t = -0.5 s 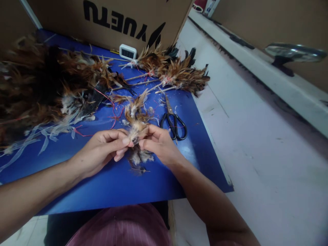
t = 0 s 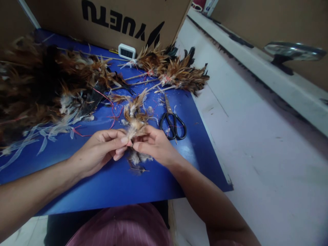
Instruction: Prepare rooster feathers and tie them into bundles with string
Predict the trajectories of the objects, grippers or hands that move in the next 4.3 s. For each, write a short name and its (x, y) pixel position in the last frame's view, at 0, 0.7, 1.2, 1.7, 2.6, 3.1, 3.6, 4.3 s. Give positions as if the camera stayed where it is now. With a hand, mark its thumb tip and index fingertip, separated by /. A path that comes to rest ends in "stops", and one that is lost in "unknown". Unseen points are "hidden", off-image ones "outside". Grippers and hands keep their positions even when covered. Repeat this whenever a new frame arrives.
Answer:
small tan feather bundle: (135, 129) (128, 121) (118, 111) (114, 109) (142, 171) (140, 172) (142, 168) (141, 172)
short white string scrap: hidden (136, 135) (158, 116) (178, 111) (171, 112) (165, 112) stops
left hand: (130, 140)/(130, 146) (126, 134)/(126, 138) (118, 126)/(119, 128) (118, 125)/(117, 129) (132, 165)/(132, 174) (131, 169)/(132, 175) (131, 166)/(132, 172) (131, 168)/(131, 174)
right hand: (134, 145)/(135, 139) (136, 139)/(139, 139) (160, 118)/(159, 122) (184, 111)/(181, 112) (131, 116)/(127, 118) (106, 105)/(107, 106) (116, 97)/(116, 100) (128, 106)/(130, 100)

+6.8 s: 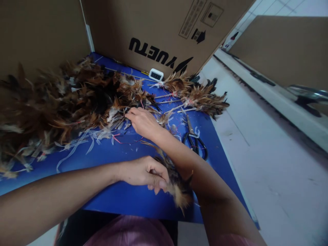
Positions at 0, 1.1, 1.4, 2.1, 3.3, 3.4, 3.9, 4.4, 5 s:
small tan feather bundle: (179, 193) (179, 196) (179, 196) (179, 198) (168, 202) stops
black and white feather clump: (117, 116) hidden hidden hidden (116, 69) (122, 58) (142, 53) (139, 69) hidden
left hand: (171, 187)/(166, 191) (172, 189)/(166, 193) (171, 189)/(165, 193) (172, 188)/(165, 194) (157, 199)/(157, 204) stops
right hand: (133, 119)/(126, 120) (151, 109)/(145, 110) (152, 108)/(148, 107) (158, 104)/(154, 100) (123, 73)/(123, 75) (126, 63)/(128, 66) (143, 57)/(146, 61) (122, 102)/(114, 98) (128, 103)/(122, 98)

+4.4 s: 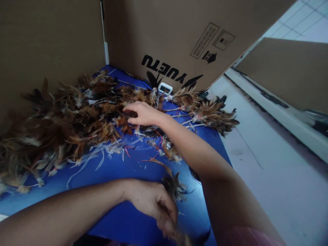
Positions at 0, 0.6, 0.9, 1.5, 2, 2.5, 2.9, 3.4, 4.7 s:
small tan feather bundle: (183, 238) (182, 237) (182, 237) (186, 240) (191, 232) (184, 173) (182, 163) (184, 175) (186, 183)
small gray-brown feather: hidden hidden hidden (156, 93) (174, 98) (195, 153) (189, 168) (187, 178) (186, 182)
left hand: (173, 237)/(170, 236) (174, 237)/(171, 236) (174, 236)/(171, 236) (175, 238)/(170, 235) (182, 225)/(174, 225) (179, 180)/(172, 186) (179, 177)/(170, 184) (182, 185)/(173, 192) (181, 187)/(175, 196)
right hand: (134, 117)/(126, 113) (138, 117)/(133, 111) (139, 115)/(136, 113) (154, 95)/(159, 100) (172, 103)/(175, 103) (198, 153)/(200, 151) (191, 176)/(193, 171) (186, 181)/(189, 180) (190, 184)/(188, 188)

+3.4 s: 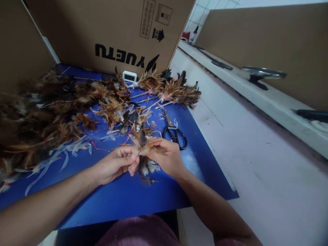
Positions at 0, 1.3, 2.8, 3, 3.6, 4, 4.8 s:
small tan feather bundle: (141, 147) (145, 154) (150, 172) (150, 173) (151, 175) stops
left hand: (139, 156)/(134, 165) (141, 158)/(138, 168) (142, 173)/(138, 180) (142, 173)/(140, 181) (142, 176)/(140, 182) stops
right hand: (144, 151)/(145, 150) (147, 153)/(145, 157) (130, 125)/(126, 125) (129, 122)/(129, 123) (134, 106)/(132, 107) (121, 118)/(122, 115) (135, 98)/(135, 99)

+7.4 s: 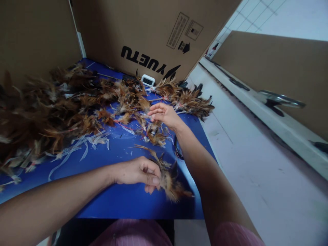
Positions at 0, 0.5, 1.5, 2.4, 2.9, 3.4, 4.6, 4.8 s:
small tan feather bundle: (171, 184) (172, 187) (166, 210) (165, 208) (163, 195) (164, 199) (163, 211) (163, 216)
golden brown feather clump: hidden (89, 125) (72, 118) (118, 71) (123, 86) stops
long brown feathers with white strip: hidden hidden hidden hidden hidden (96, 126) (114, 120) (124, 122)
left hand: (163, 183)/(159, 189) (163, 185)/(159, 190) (150, 208)/(155, 209) (150, 206)/(155, 207) (147, 202)/(152, 202) (148, 203)/(153, 203) (149, 209)/(151, 209) (149, 214)/(151, 213)
right hand: (152, 117)/(151, 110) (152, 118)/(149, 113) (80, 120)/(71, 117) (119, 75)/(119, 70) (74, 127)/(76, 117) (82, 116)/(85, 118) (125, 117)/(126, 119) (136, 121)/(136, 124)

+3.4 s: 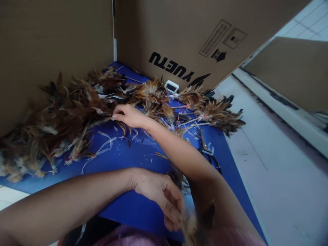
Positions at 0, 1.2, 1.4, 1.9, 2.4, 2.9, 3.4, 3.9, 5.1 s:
small tan feather bundle: (194, 224) (194, 238) (193, 244) outside (180, 139) (180, 140) (175, 133) (185, 152) (187, 149)
long brown feathers with white strip: (122, 127) (141, 124) (152, 129) (193, 155) (197, 152) (188, 143) (191, 134) (190, 157) (188, 157)
left hand: (178, 224)/(179, 224) (179, 232)/(177, 230) (178, 238)/(176, 234) (186, 240)/(172, 236) (179, 157)/(173, 158) (178, 156)/(169, 157) (174, 147)/(168, 147) (183, 160)/(176, 162) (182, 158)/(175, 158)
right hand: (112, 116)/(114, 118) (152, 123)/(152, 125) (164, 130)/(162, 131) (213, 154)/(207, 153) (213, 160)/(205, 157) (207, 150)/(202, 146) (207, 151)/(202, 147) (196, 160)/(188, 159) (195, 159)/(189, 158)

